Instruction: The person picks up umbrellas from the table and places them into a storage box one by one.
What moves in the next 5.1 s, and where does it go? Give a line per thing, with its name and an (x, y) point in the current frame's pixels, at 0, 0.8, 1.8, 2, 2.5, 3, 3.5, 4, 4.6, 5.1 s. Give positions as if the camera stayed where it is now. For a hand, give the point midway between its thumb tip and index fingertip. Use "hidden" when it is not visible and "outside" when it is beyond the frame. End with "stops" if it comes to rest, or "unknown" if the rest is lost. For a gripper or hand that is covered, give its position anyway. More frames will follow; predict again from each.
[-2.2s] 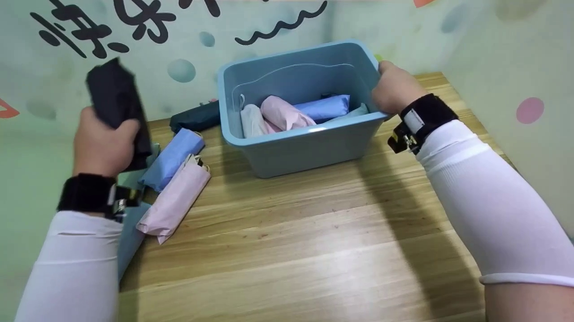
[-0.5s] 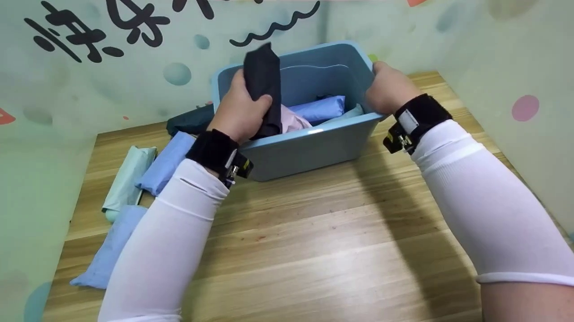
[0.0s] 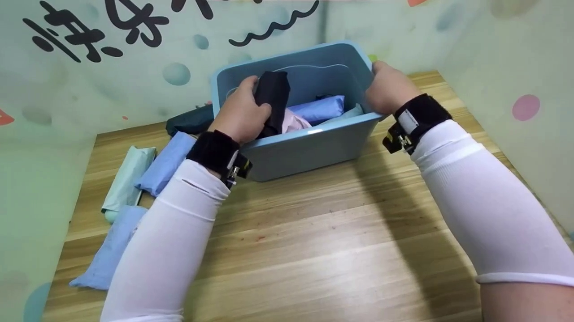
black folded umbrella: (272, 104) (272, 104) (261, 112) stops
left hand: (259, 82) (266, 90) (253, 91) (234, 100) (190, 128) (172, 161) (174, 174) (173, 176) (174, 178) (179, 177)

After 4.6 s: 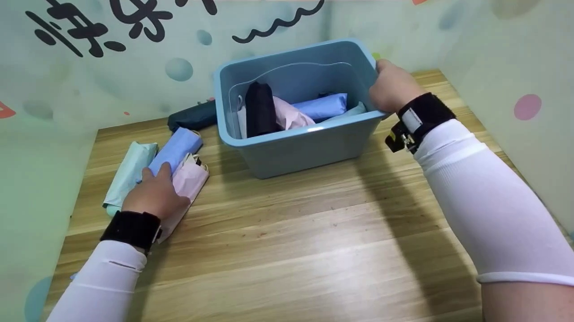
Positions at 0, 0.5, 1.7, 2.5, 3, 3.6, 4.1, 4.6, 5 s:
pale pink folded umbrella: (182, 193) (186, 191) (196, 187) (204, 183) (211, 176) (188, 149) (193, 88) (287, 83) (306, 98)
left hand: (175, 175) (180, 174) (195, 172) (202, 162) (212, 154) (186, 129) (193, 65) (277, 51) (299, 77)

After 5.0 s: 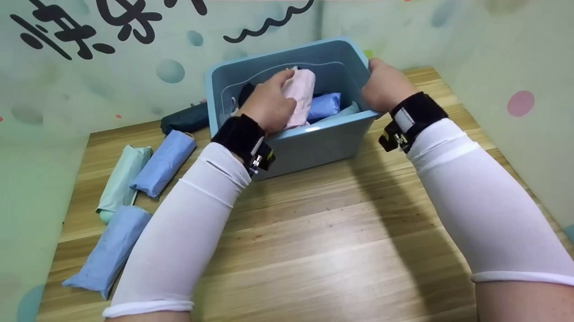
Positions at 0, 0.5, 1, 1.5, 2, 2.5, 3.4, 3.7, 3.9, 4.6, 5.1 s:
pale pink folded umbrella: (299, 98) (310, 101) stops
light blue folded umbrella: (109, 250) (109, 250) (109, 250) (109, 250) (109, 250) (109, 250) (109, 250) (109, 250) (120, 254) (125, 251) (135, 240)
left hand: (291, 77) (312, 90) (314, 112) (301, 101) (232, 110) (169, 134) (141, 211) (140, 214) (136, 216) (134, 213) (138, 200)

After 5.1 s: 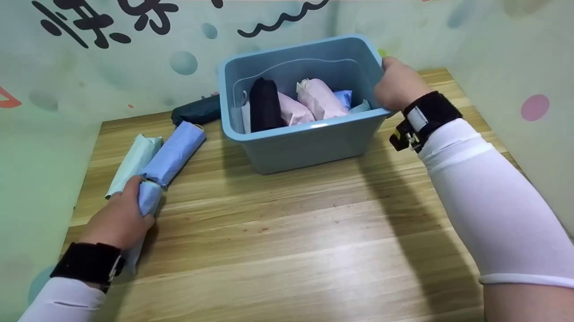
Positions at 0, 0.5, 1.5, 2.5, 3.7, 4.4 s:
light blue folded umbrella: (142, 219) (149, 186) (234, 103) (253, 91) (270, 99) (272, 98)
left hand: (145, 189) (152, 152) (232, 56) (241, 52) (258, 68) (272, 86)

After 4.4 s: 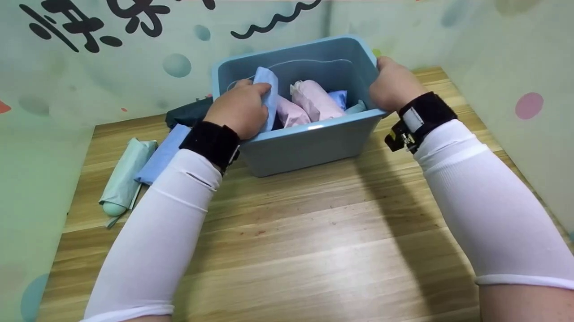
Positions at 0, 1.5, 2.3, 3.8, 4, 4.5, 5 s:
mint green folded umbrella: (127, 174) (127, 174) hidden (129, 173) (131, 172) (132, 170) (105, 146)
left hand: (266, 87) (257, 82) (189, 78) (126, 191) (131, 186) (126, 181) (101, 152)

